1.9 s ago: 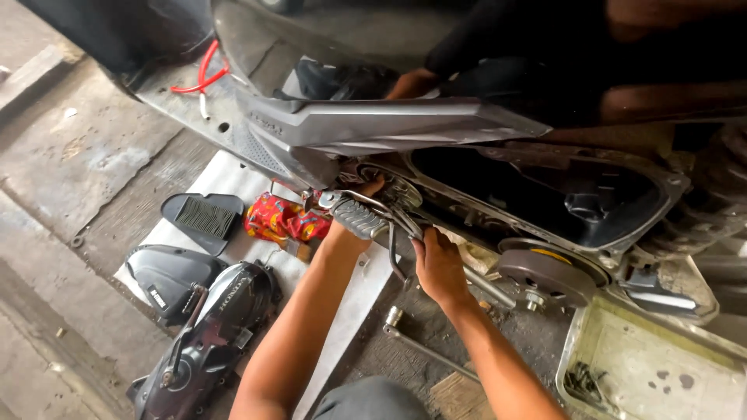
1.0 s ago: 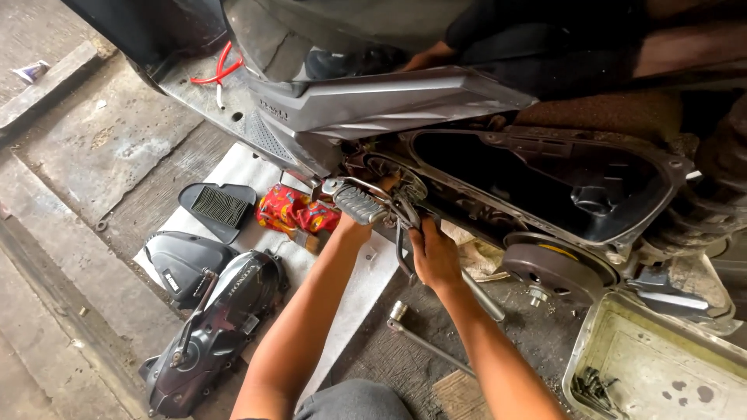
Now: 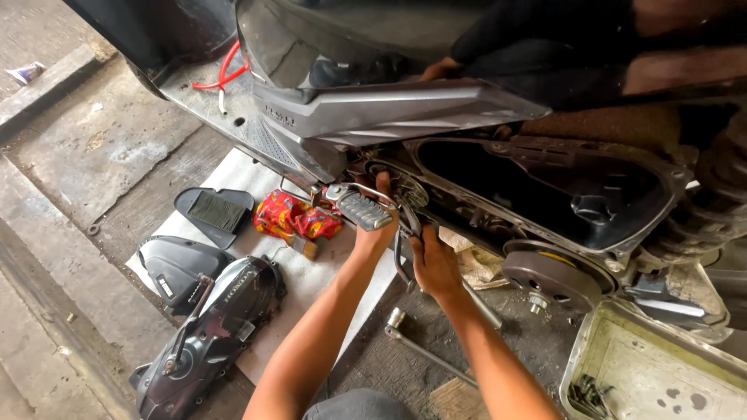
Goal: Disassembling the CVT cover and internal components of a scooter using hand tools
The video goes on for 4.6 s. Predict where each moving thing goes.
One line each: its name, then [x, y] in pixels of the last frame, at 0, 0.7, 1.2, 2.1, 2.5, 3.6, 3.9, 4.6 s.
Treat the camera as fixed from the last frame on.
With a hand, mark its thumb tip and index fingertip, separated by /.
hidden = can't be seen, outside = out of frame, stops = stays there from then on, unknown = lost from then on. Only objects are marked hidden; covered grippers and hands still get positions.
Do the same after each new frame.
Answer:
metal pulley holder tool: [444, 261] [443, 257] [436, 255] [440, 255] [436, 258] [434, 249] [435, 251] [438, 258]
left hand: [391, 181]/[372, 178] [384, 209]/[389, 203] [425, 205]/[397, 198] [401, 213]/[386, 182] [404, 214]/[387, 181] [411, 227]/[389, 218] [413, 221]/[404, 219] [412, 237]/[402, 228]
right hand: [414, 243]/[418, 234] [413, 240]/[416, 235] [412, 242]/[415, 241] [414, 243]/[416, 244] [412, 244]/[415, 247] [435, 265]/[444, 272] [438, 265]/[447, 274] [436, 273]/[444, 282]

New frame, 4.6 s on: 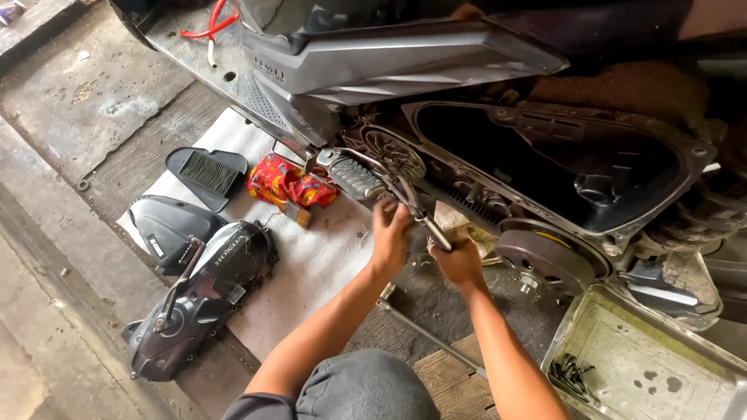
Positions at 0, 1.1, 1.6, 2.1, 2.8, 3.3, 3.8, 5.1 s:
long socket wrench bar: [434, 338] [434, 338] [434, 338] [434, 338] [434, 338] [434, 338] [431, 333] [428, 250]
left hand: [408, 206]/[399, 198] [410, 175]/[405, 179] [413, 182]/[384, 169] [408, 176]/[403, 182] [414, 184]/[401, 201] [408, 194]/[400, 206] [410, 184]/[403, 174] [417, 187]/[409, 189]
right hand: [431, 246]/[439, 256] [434, 246]/[438, 254] [430, 249]/[441, 256] [428, 246]/[441, 255] [432, 251]/[449, 251] [432, 250]/[453, 248] [448, 346]/[460, 345] [438, 270]/[448, 289]

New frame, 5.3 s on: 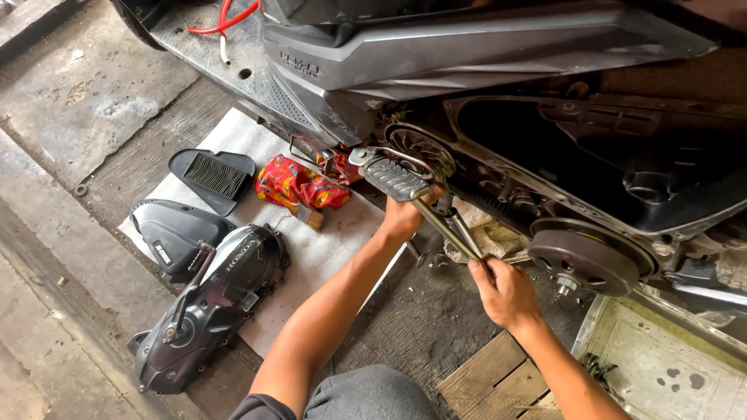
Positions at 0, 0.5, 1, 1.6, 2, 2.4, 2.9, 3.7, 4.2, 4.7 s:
metal pulley holder tool: [462, 231] [466, 230] [464, 227] [467, 237] [462, 235] [469, 243] [469, 238] [474, 250] [465, 242] [461, 241]
long socket wrench bar: [460, 246] [447, 252] [470, 250] [493, 237] [498, 232] [488, 252] [502, 235] [496, 252] [546, 262] [525, 260]
left hand: [447, 190]/[437, 192] [446, 187]/[437, 189] [445, 188]/[437, 187] [443, 188]/[437, 186] [444, 190]/[439, 187] [446, 193]/[441, 189] [449, 200]/[446, 196] [448, 205]/[447, 200] [445, 206]/[444, 201] [435, 198]/[437, 199]
right hand: [469, 265]/[478, 284] [449, 265]/[449, 284] [490, 277]/[498, 299] [540, 273]/[520, 270] [536, 255]/[515, 253] [524, 282]/[510, 273] [536, 262]/[530, 259] [523, 277]/[522, 293] [661, 329]/[622, 263] [596, 310]/[591, 308]

